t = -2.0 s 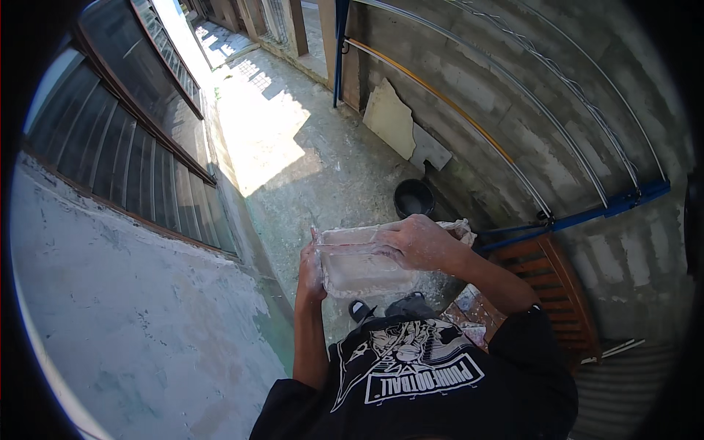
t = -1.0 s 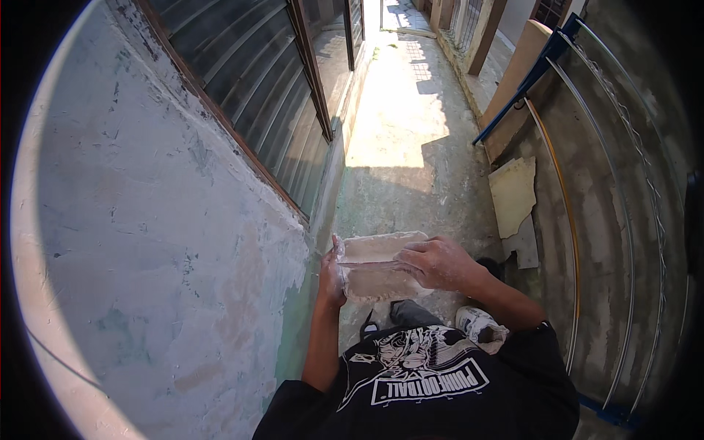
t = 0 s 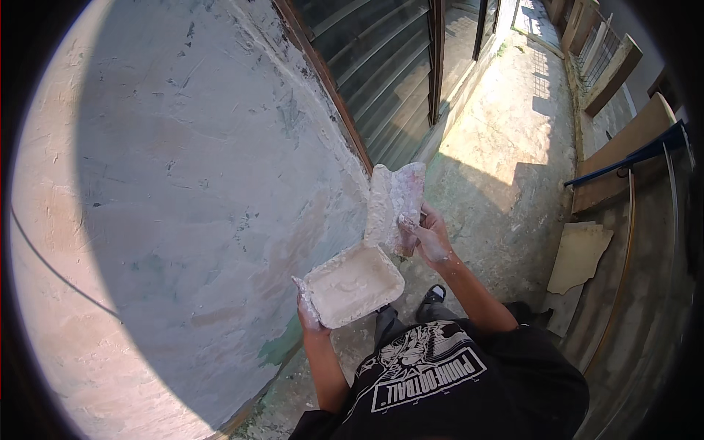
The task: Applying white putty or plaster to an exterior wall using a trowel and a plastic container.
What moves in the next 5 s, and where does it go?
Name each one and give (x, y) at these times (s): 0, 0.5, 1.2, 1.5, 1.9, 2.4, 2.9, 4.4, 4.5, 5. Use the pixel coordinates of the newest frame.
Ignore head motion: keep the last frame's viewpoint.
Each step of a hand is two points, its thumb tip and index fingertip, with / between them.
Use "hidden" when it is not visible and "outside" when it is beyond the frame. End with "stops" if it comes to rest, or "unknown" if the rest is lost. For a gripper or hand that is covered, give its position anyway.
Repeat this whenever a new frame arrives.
rectangular plastic putty container: (352, 286) (306, 311) (300, 309) (298, 305) (297, 300) (303, 298) (303, 305) (303, 354) stops
wide plaster-coated trowel: (394, 206) (334, 210) (337, 218) (350, 203) (326, 217) (318, 226) (338, 211) (343, 221) (334, 222) (345, 228)
left hand: (295, 282)/(321, 271) (258, 308)/(280, 297) (255, 297)/(277, 291) unknown
right hand: (403, 220)/(401, 202) (338, 227)/(339, 211) (338, 233)/(339, 222) (345, 221)/(345, 214) (336, 235)/(333, 217) (330, 242)/(325, 226) (344, 231)/(343, 220) (342, 242)/(343, 225) (333, 245)/(335, 225) (346, 252)/(347, 236)

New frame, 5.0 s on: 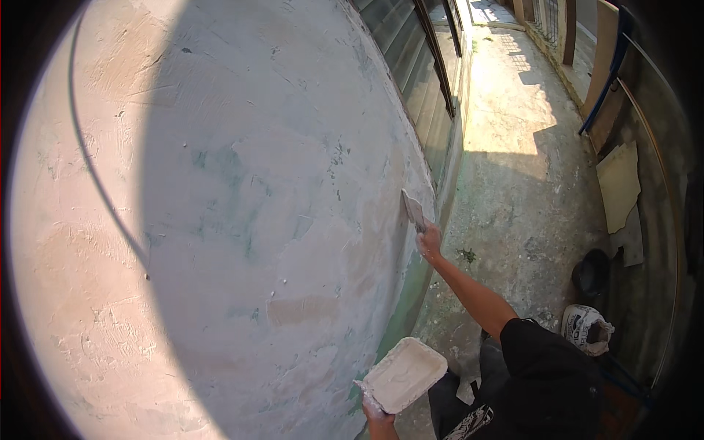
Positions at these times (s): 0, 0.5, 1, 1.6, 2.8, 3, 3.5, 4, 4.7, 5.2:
rectangular plastic putty container: (404, 375) (389, 388) (384, 396) (382, 390) (411, 388) (417, 384) (391, 388) (370, 420) (355, 424) (352, 435)
wide plaster-coated trowel: (414, 210) (401, 257) (382, 299) (385, 302) (405, 409) (388, 387) (352, 258) (332, 251) (310, 287) (301, 320)
left hand: (358, 385)/(378, 371) (342, 392)/(363, 381) (339, 399)/(360, 389) (337, 395)/(359, 384) (361, 405)/(384, 385) (363, 411)/(382, 386) (342, 420)/(360, 395) outside/(345, 425) outside/(331, 424) outside/(329, 434)
right hand: (423, 235)/(418, 219) (407, 279)/(403, 262) (392, 314)/(388, 304) (394, 316)/(392, 308) (434, 393)/(412, 395) (421, 377)/(395, 374) (364, 266)/(355, 251) (336, 261)/(337, 242) (326, 304)/(323, 281) (320, 332)/(316, 312)

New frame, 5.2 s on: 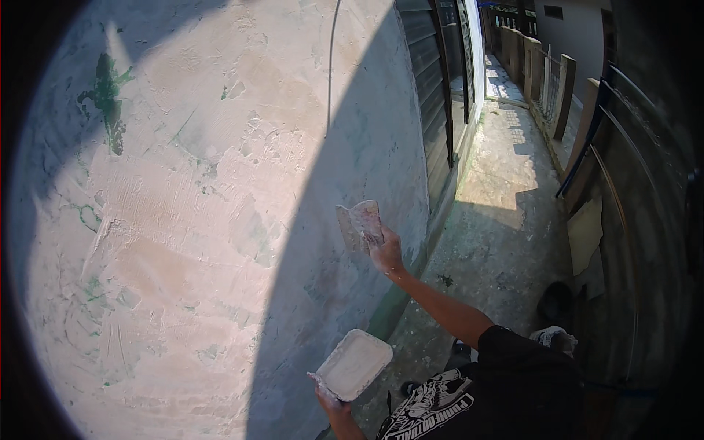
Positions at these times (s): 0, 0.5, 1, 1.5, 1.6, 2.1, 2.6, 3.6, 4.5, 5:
rectangular plastic putty container: (354, 365) (349, 375) (349, 368) (353, 358) (355, 354) (362, 341) (362, 335) (384, 315) (386, 318) (394, 314)
wide plaster-coated trowel: (360, 224) (396, 184) (376, 198) (379, 189) (370, 202) (368, 200) (372, 197) (382, 324) (385, 335) (396, 328)
left hand: (311, 377)/(331, 365) (307, 387)/(326, 374) (306, 378)/(326, 365) (311, 368)/(331, 356) (311, 363)/(332, 351) (319, 351)/(337, 340) (320, 344)/(339, 332) (337, 320)/(357, 313) (339, 324)/(360, 319) (348, 318)/(369, 314)
right hand: (370, 234)/(372, 220) (395, 197)/(400, 184) (386, 213)/(385, 197) (388, 205)/(389, 194) (381, 216)/(382, 205) (369, 213)/(371, 206) (375, 210)/(376, 200) (405, 316)/(388, 314) (412, 318)/(394, 319) (423, 312)/(407, 311)

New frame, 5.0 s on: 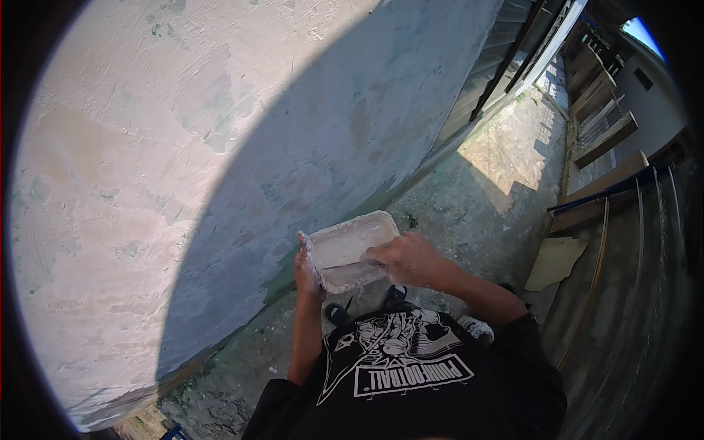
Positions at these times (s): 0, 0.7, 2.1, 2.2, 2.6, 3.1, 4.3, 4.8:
rectangular plastic putty container: (353, 251) (421, 229) (454, 132) (453, 129) (435, 144) (441, 158) hidden (452, 174)
wide plaster-coated trowel: (349, 271) (425, 220) (499, 79) (496, 72) (461, 45) (467, 41) (450, 69) (489, 119)
left hand: (300, 236)/(325, 238) (376, 205)/(396, 210) (421, 105)/(435, 115) (418, 104)/(431, 114) (402, 131)/(414, 131) (414, 148)/(420, 146) unknown
right hand: (385, 266)/(369, 257) (446, 234)/(438, 224) (504, 85)/(498, 81) (501, 78)/(495, 73) (457, 64)/(465, 48) (463, 58)/(475, 44) (455, 88)/(454, 75) (496, 127)/(490, 123)

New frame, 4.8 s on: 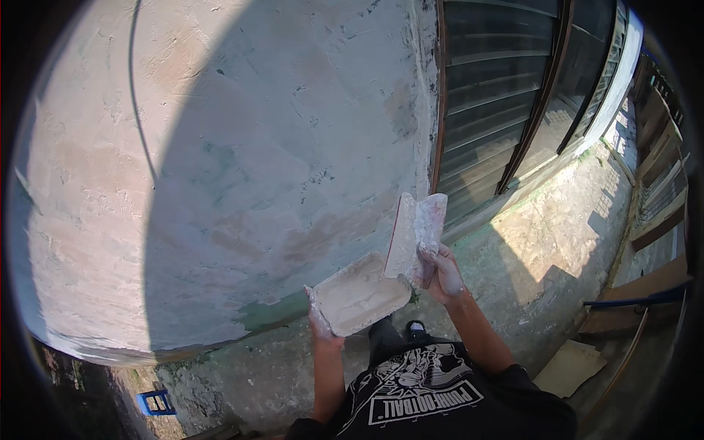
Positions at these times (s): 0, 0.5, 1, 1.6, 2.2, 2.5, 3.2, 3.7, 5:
rectangular plastic putty container: (360, 295) (373, 302) (351, 325) (296, 378) (270, 408) (265, 411) (246, 382) (235, 358) (224, 350)
wide plaster-coated trowel: (416, 236) (412, 251) (354, 277) (293, 399) (263, 426) (255, 424) (225, 390) (222, 375) (242, 345)
left hand: (307, 293)/(333, 281) (326, 301)/(351, 286) (306, 332)/(327, 316) (261, 386)/(279, 370) (241, 413)/(253, 399) (239, 417)/(250, 404) (222, 393)/(234, 377) (210, 367)/(224, 353) (197, 338)/(217, 336)
right hand: (425, 250)/(417, 242) (421, 264)/(413, 257) (372, 291)/(365, 282) (317, 390)/(301, 388) (278, 416)/(270, 415) (269, 417)/(260, 416) (240, 384)/(234, 383) (237, 365)/(229, 363) (243, 357)/(247, 347)

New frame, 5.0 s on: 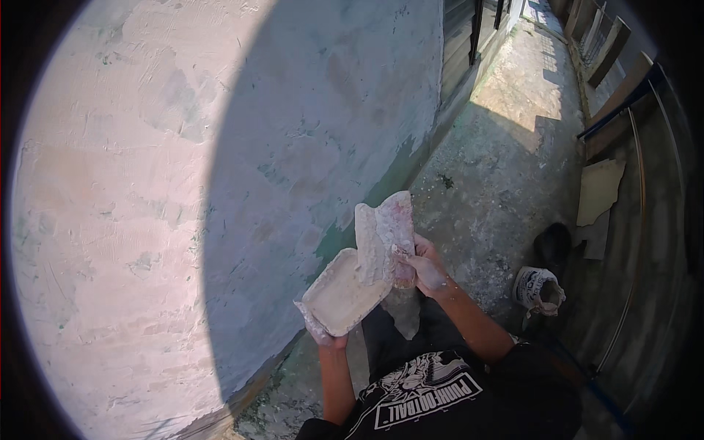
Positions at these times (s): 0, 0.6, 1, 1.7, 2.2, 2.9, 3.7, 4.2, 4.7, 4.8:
rectangular plastic putty container: (343, 294) (331, 288) (327, 294) (321, 303) (316, 310) (316, 314) (310, 312) (308, 304) stops
wide plaster-coated trowel: (384, 236) (314, 288) (312, 314) (300, 318) (307, 333) (301, 333) (290, 311) (288, 304) (282, 299) (283, 299)
left hand: (299, 305)/(322, 284) (293, 287)/(315, 276) (286, 286)/(310, 280) unknown
right hand: (396, 250)/(390, 238) (345, 298)/(332, 284) (335, 322)/(327, 311) (320, 322)/(313, 312) (335, 334)/(321, 324) (333, 347)/(316, 334) (315, 327)/(306, 314) (311, 316)/(299, 304) stops

